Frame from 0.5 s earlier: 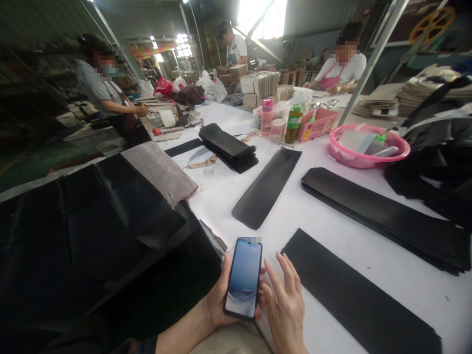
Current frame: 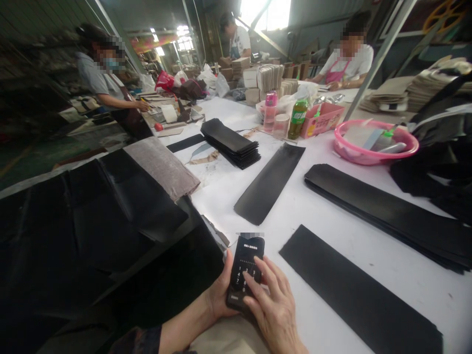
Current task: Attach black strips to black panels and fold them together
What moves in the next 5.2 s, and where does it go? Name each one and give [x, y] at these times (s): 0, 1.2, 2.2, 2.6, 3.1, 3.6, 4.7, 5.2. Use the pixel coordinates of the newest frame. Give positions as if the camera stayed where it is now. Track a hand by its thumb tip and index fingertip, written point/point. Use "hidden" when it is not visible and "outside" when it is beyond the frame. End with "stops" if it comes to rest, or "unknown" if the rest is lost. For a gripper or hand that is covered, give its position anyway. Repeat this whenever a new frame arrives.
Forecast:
right hand: [249, 294]/[246, 275] [257, 293]/[256, 275] [246, 299]/[245, 280] [255, 296]/[253, 279] [251, 301]/[248, 283] [241, 301]/[240, 283] [266, 297]/[263, 278] [267, 297]/[265, 276]

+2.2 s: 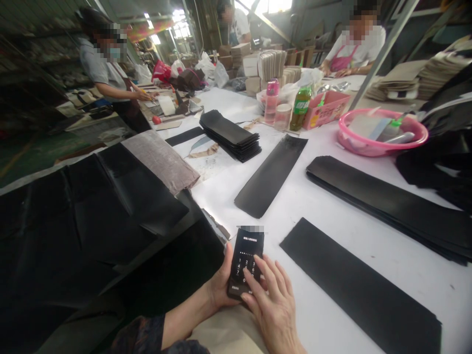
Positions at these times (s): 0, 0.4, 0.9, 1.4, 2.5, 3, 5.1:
right hand: [247, 290]/[246, 272] [256, 287]/[253, 271] [251, 292]/[248, 275] [241, 291]/[240, 275] [266, 288]/[264, 269] [267, 288]/[265, 268] [230, 271]/[224, 255]

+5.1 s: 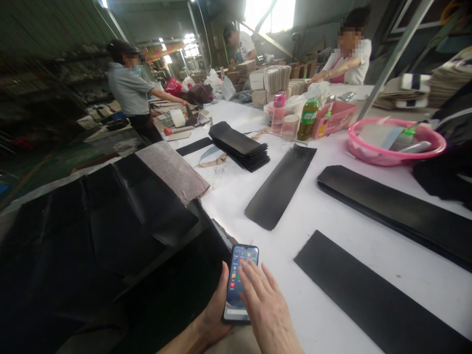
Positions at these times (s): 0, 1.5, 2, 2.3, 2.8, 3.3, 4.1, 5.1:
right hand: [245, 289]/[238, 271] [251, 283]/[248, 262] [261, 296]/[257, 274] [266, 306]/[259, 286] [251, 334]/[242, 323] [250, 329]/[242, 318] [258, 321]/[249, 305] [261, 312]/[261, 283]

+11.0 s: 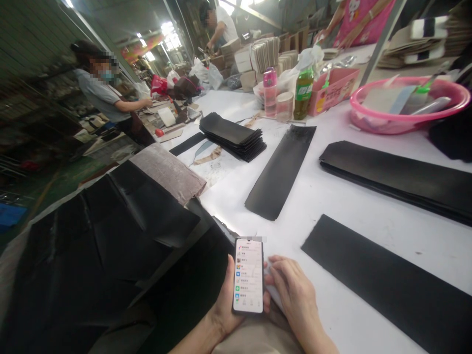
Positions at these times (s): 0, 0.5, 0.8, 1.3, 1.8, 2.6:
right hand: [276, 271]/[272, 274] [278, 273]/[272, 273] [257, 294]/[255, 298] [249, 294]/[248, 296] [271, 283]/[264, 279] [275, 266]/[270, 267]

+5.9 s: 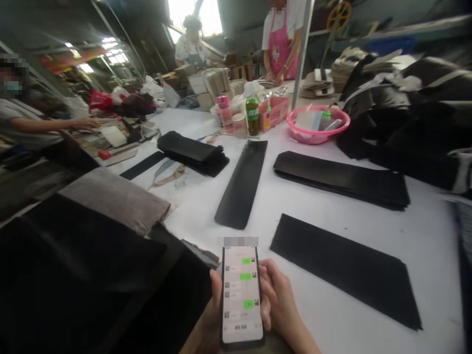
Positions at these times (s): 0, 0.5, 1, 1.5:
black smartphone: [241, 294] [241, 288] [239, 284] [237, 282]
left hand: [212, 270]/[267, 289] [219, 267]/[261, 269] [218, 265]/[256, 267] [218, 265]/[254, 265]
right hand: [261, 269]/[256, 276] [273, 283]/[267, 276] [244, 331]/[240, 334] [253, 326]/[245, 317]

